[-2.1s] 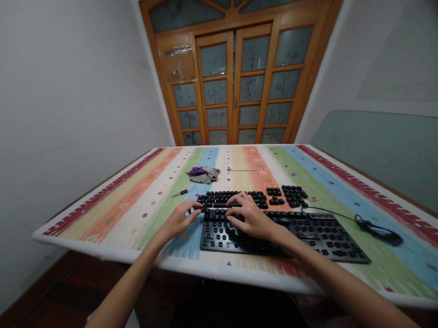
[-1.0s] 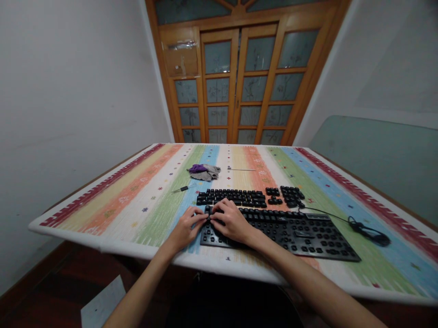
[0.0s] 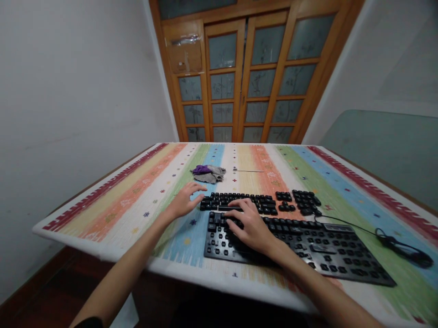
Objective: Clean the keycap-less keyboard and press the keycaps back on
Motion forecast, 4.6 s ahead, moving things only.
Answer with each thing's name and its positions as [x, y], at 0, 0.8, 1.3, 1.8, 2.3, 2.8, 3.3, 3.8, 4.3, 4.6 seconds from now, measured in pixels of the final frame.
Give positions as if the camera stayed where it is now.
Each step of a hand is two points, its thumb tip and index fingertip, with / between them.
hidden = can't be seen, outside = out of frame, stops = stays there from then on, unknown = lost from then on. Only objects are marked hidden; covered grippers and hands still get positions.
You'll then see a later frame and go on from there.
black keycap: hidden [212, 194] [219, 210] [221, 228] [220, 228] [220, 226] [220, 226] [220, 225] [218, 224] [217, 221]
left hand: [203, 195]/[207, 193] [213, 193]/[214, 194] [219, 210]/[218, 209] [221, 229]/[222, 230] [218, 230]/[220, 228] [218, 228]/[221, 228] [218, 230]/[220, 234] [219, 228]/[221, 228] [218, 231]/[215, 235] [215, 208]/[215, 209]
right hand: [229, 220]/[225, 218] [234, 217]/[231, 218] [230, 222]/[226, 218] [221, 233]/[221, 232] [220, 231]/[218, 230] [223, 232]/[219, 230] [221, 234]/[217, 231] [222, 234]/[221, 233] [221, 237]/[218, 232] [231, 221]/[226, 221]

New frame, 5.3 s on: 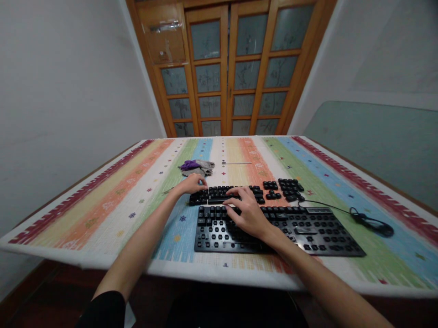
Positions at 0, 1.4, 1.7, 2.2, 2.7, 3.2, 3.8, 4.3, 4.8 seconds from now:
black keycap: [206, 188] [217, 217] [216, 221] [215, 220] [216, 219] [215, 219] [213, 218] stops
left hand: [209, 188]/[206, 189] [217, 221]/[218, 221] [214, 224]/[218, 223] [214, 222]/[215, 224] [215, 223]/[216, 226] [214, 222]/[213, 225] [212, 224]/[212, 226] [207, 187]/[208, 188] [211, 188]/[209, 189]
right hand: [227, 206]/[223, 207] [220, 222]/[218, 221] [218, 225]/[218, 222] [218, 222]/[216, 221] [218, 222]/[216, 223] [217, 223]/[216, 225] [218, 228]/[215, 228] [224, 213]/[223, 217] [231, 203]/[230, 208]

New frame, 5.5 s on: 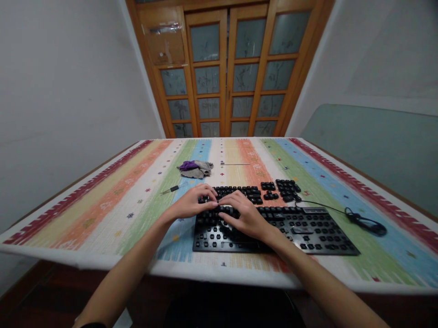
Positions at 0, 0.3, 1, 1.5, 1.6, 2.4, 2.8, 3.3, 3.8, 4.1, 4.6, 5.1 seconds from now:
black keycap: [218, 203] [219, 214] [218, 220] [220, 220] [220, 220] [220, 221] [221, 220] [221, 220] [220, 219] hidden hidden hidden
left hand: [218, 205]/[216, 206] [218, 215]/[216, 215] [210, 220]/[213, 220] [218, 223]/[219, 221] [218, 223]/[219, 221] [218, 225]/[220, 224] [218, 223]/[218, 225] [218, 225]/[220, 228] [220, 224]/[221, 228] [220, 226]/[221, 230] [218, 224]/[221, 225] [218, 224]/[222, 222]
right hand: [222, 213]/[218, 208] [222, 219]/[218, 218] [222, 224]/[221, 226] [222, 224]/[222, 228] [222, 224]/[222, 227] [223, 223]/[222, 228] [223, 223]/[222, 226] [222, 223]/[222, 226] [222, 222]/[221, 226] [222, 223]/[222, 228] [220, 195]/[219, 197] [212, 186]/[213, 190]

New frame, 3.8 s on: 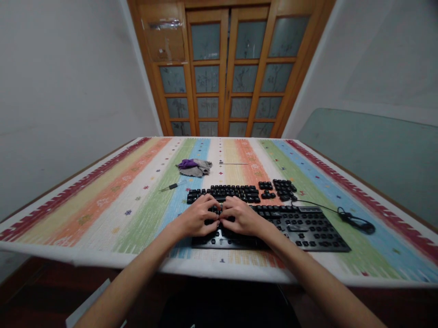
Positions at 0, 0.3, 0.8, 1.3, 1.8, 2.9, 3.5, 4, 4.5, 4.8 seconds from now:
black keycap: hidden hidden hidden [210, 187] [216, 186] [223, 216] stops
right hand: [221, 220]/[220, 224] [220, 221]/[221, 226] [219, 194]/[218, 195] [211, 185]/[211, 189] [218, 185]/[217, 186] [226, 222]/[222, 220] [226, 220]/[222, 221] [226, 221]/[224, 224] [228, 222]/[228, 226] [228, 222]/[227, 226]

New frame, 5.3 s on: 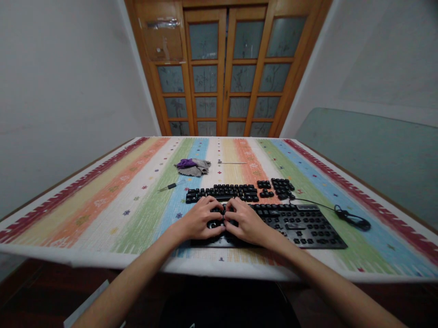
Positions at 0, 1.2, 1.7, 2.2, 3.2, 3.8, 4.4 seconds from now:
black keycap: hidden [215, 186] [219, 185] [228, 216] stops
right hand: [225, 221]/[224, 224] [215, 183]/[214, 187] [220, 183]/[218, 185] [230, 220]/[231, 222] [231, 220]/[226, 219] [233, 221]/[230, 223] [232, 223]/[228, 225]

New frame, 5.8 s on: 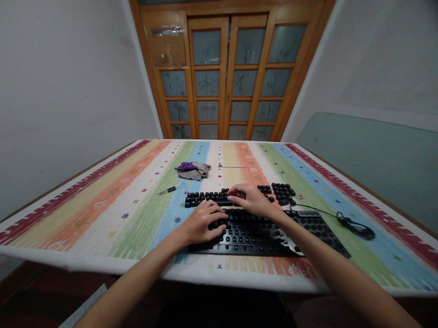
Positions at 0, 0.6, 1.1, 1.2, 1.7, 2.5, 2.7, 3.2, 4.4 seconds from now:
black keycap: [228, 196] [233, 221] [232, 221] [232, 222] [233, 220] [235, 222] hidden hidden hidden
black keycap: hidden hidden hidden hidden hidden hidden hidden [224, 190] [241, 207]
left hand: [225, 227]/[229, 221] [226, 226]/[232, 212] [229, 228]/[231, 221] [229, 228]/[231, 221] [231, 231]/[235, 227] [234, 234]/[235, 229] [234, 233]/[235, 229] [220, 219]/[223, 213] [229, 231]/[234, 223]
right hand: [228, 198]/[227, 198] [235, 225]/[234, 226] [235, 228]/[232, 225] [236, 227]/[232, 225] [237, 226]/[232, 226] [234, 232]/[232, 229] [235, 227]/[233, 229] [225, 188]/[223, 189] [243, 210]/[239, 208]

